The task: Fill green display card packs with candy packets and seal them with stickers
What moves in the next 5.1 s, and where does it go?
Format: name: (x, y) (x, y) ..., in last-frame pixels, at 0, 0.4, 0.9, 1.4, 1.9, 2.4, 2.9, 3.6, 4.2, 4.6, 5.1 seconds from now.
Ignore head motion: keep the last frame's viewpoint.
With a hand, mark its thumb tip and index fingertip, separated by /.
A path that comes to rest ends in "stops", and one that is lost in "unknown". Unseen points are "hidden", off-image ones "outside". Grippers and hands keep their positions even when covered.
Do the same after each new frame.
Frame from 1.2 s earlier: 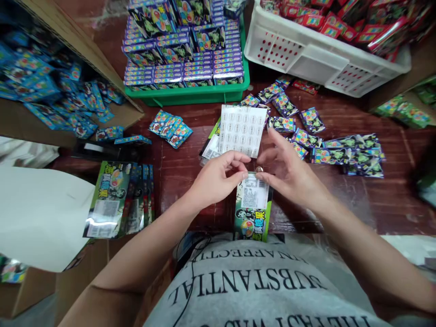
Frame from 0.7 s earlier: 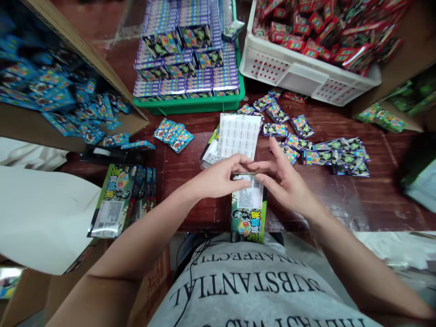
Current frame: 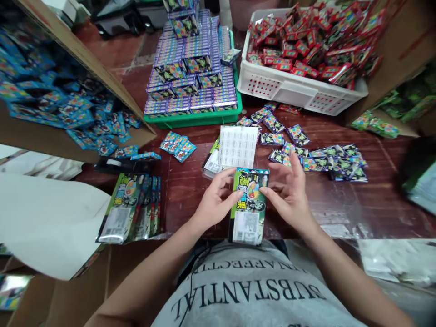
green display card pack: (249, 206) (243, 215) (238, 218) (240, 220) (241, 221) (239, 228) (139, 220) (115, 210) stops
green display card pack: (215, 156) (215, 156) (215, 156) (215, 156) (215, 156) (215, 156) (215, 156) (209, 185) (196, 197) (187, 199) (213, 219)
left hand: (240, 195)/(234, 173) (233, 188)/(233, 187) (232, 189)/(232, 187) (232, 197)/(235, 192) (234, 192)/(236, 193) (229, 202)/(232, 199) (109, 188)/(118, 185) (206, 181)/(198, 171) (193, 188)/(178, 181) (189, 189)/(187, 187) (221, 212)/(226, 209)
right hand: (263, 192)/(289, 155) (259, 193)/(281, 161) (246, 189)/(258, 153) (257, 197)/(259, 161) (263, 194)/(262, 162) (235, 202)/(236, 190) (171, 189)/(168, 169) (220, 225)/(211, 213) (219, 229)/(204, 224) (212, 231)/(200, 226) (225, 200)/(228, 198)

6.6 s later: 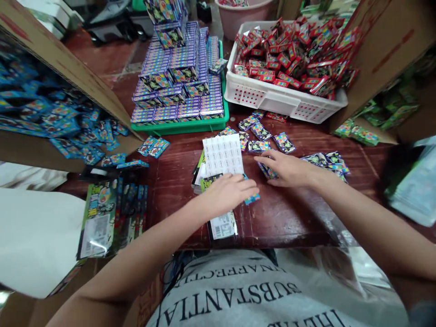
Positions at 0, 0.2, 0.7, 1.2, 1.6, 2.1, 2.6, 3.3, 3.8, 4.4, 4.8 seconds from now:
green display card pack: (219, 207) (219, 207) (219, 207) (219, 207) (219, 207) (219, 207) (219, 207) (208, 217) (210, 211) (217, 210) (222, 208)
blue candy packet: (250, 192) (248, 192) (252, 198) (249, 199) (249, 199) (249, 199) (261, 197) (243, 192) (244, 206) (243, 207) hidden
purple candy packet: (268, 169) (272, 190) (262, 198) (264, 202) (264, 202) (264, 202) (272, 200) (256, 197) (258, 208) (254, 204) (252, 204)
red candy packet: hidden hidden hidden hidden hidden (302, 200) (292, 201) hidden hidden (267, 206) (264, 208)
green candy packet: (366, 136) (366, 136) (366, 136) (360, 128) (331, 186) (325, 212) (305, 206) (291, 197) (289, 201) hidden hidden
left hand: (242, 193)/(259, 192) (248, 204)/(249, 173) (261, 208)/(263, 180) (276, 187)/(278, 152) (332, 78)/(346, 62) (299, 195)/(302, 201) (284, 215)/(294, 189) (203, 230)/(215, 203) (216, 230)/(208, 198) (221, 228)/(221, 197) (228, 224)/(223, 195)
right hand: (270, 180)/(255, 158) (279, 205)/(274, 174) (278, 214)/(270, 181) (352, 130)/(366, 122) (324, 189)/(333, 174) (325, 223)/(332, 199) (303, 224)/(303, 185) (250, 207)/(249, 189) (251, 221)/(244, 196) (262, 232)/(250, 189) (255, 220)/(252, 200)

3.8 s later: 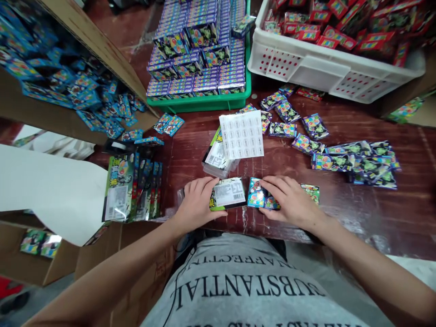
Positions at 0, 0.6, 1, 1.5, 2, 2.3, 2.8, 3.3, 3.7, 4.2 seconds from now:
green display card pack: (219, 193) (227, 193) (233, 191) (232, 196) (237, 193) (237, 193) (238, 195) (235, 186) (245, 172) (241, 195)
red candy packet: hidden (284, 196) (279, 198) (275, 203) (271, 194) (269, 194) hidden hidden hidden hidden
green candy packet: (311, 193) hidden hidden hidden (285, 197) (282, 197) (274, 198) (277, 170) (262, 148) hidden
left hand: (224, 212)/(219, 180) (230, 211)/(233, 181) (237, 208)/(235, 179) (238, 211)/(238, 181) (241, 212)/(243, 181) (243, 210)/(243, 180) (244, 213)/(247, 182) (239, 201)/(238, 169) (255, 190)/(233, 149) (236, 184)/(232, 162)
right hand: (263, 208)/(258, 182) (274, 221)/(267, 175) (268, 208)/(267, 188) (266, 210)/(263, 192) (278, 212)/(270, 181) (269, 209)/(263, 182) (281, 214)/(271, 182) (282, 189)/(273, 155) (266, 176)/(269, 139) (255, 173)/(251, 164)

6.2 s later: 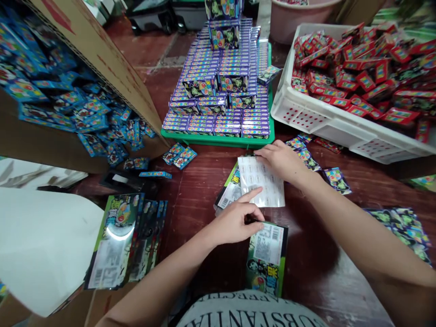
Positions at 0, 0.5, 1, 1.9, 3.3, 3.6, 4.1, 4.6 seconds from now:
green display card pack: (266, 259) (266, 255) (269, 258) (264, 261) (244, 255) (245, 202) (269, 289) (265, 288)
white sticker sheet: (262, 182) (263, 181) (263, 179) (262, 184) (267, 205) stops
left hand: (261, 227)/(264, 225) (261, 223)/(263, 221) (267, 226)/(267, 222) (266, 227)/(274, 224) (241, 227)/(242, 206) (218, 236)/(208, 215) (262, 274)/(258, 242) (256, 252)/(256, 241)
right hand: (258, 156)/(253, 155) (280, 183)/(277, 181) (276, 221)/(268, 209) (258, 161)/(253, 156) (304, 212)/(302, 197) (320, 256)/(363, 231) (291, 270)/(329, 245) (286, 269)/(316, 236)

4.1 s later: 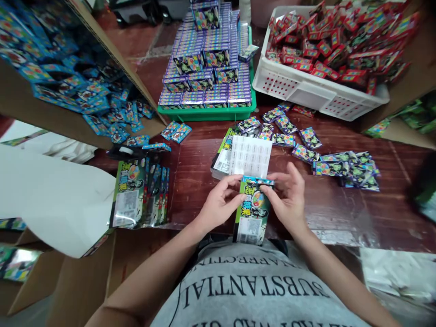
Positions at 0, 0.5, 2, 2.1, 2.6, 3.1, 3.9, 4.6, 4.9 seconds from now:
green display card pack: (253, 211) (250, 212) (248, 217) (244, 215) (114, 192) (128, 191) stops
green display card pack: (224, 154) (224, 154) (224, 154) (224, 154) (224, 154) (222, 159) (200, 173) (213, 192) (230, 198)
left hand: (245, 195)/(242, 177) (240, 183)/(240, 176) (244, 195)/(246, 189) (233, 191)/(236, 184) (127, 188)/(95, 165) (224, 156)/(209, 145) (203, 155)/(203, 157) (225, 192)/(223, 183) (236, 191)/(234, 184)
right hand: (266, 189)/(289, 163) (264, 193)/(283, 164) (255, 195)/(255, 191) (245, 190)/(241, 188) (199, 183)/(204, 160) (224, 188)/(214, 180) (215, 163)/(207, 150) (232, 170)/(229, 170) (236, 180)/(237, 187)

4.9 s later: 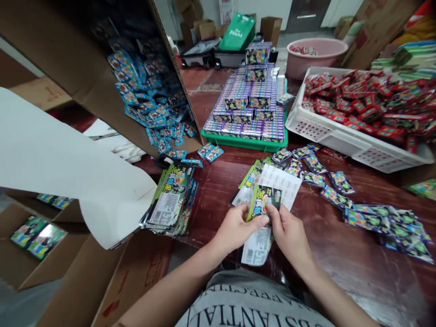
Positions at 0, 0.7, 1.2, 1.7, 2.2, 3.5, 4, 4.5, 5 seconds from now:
green display card pack: (260, 225) (245, 222) (255, 223) (254, 215) (238, 218) (244, 213) stops
blue candy packet: (215, 153) (215, 153) (215, 153) (215, 153) (215, 153) (261, 174) (319, 232) (314, 238) (310, 245)
bunch of purple candy packets: hidden hidden hidden hidden hidden (280, 99) (381, 249) (382, 253) (374, 236)
left hand: (269, 220)/(264, 212) (250, 214)/(247, 210) (243, 217)/(244, 204) (241, 221)/(235, 203) (236, 228)/(233, 235) (266, 179)/(269, 163) (325, 236)/(323, 219) (307, 245)/(342, 239) (319, 260)/(316, 227)
right hand: (267, 208)/(265, 215) (254, 224)/(249, 216) (261, 221)/(258, 215) (264, 217)/(261, 215) (244, 215)/(246, 222) (276, 112)/(285, 94) (378, 262)/(390, 247) (393, 281)/(385, 240) (341, 227)/(357, 224)

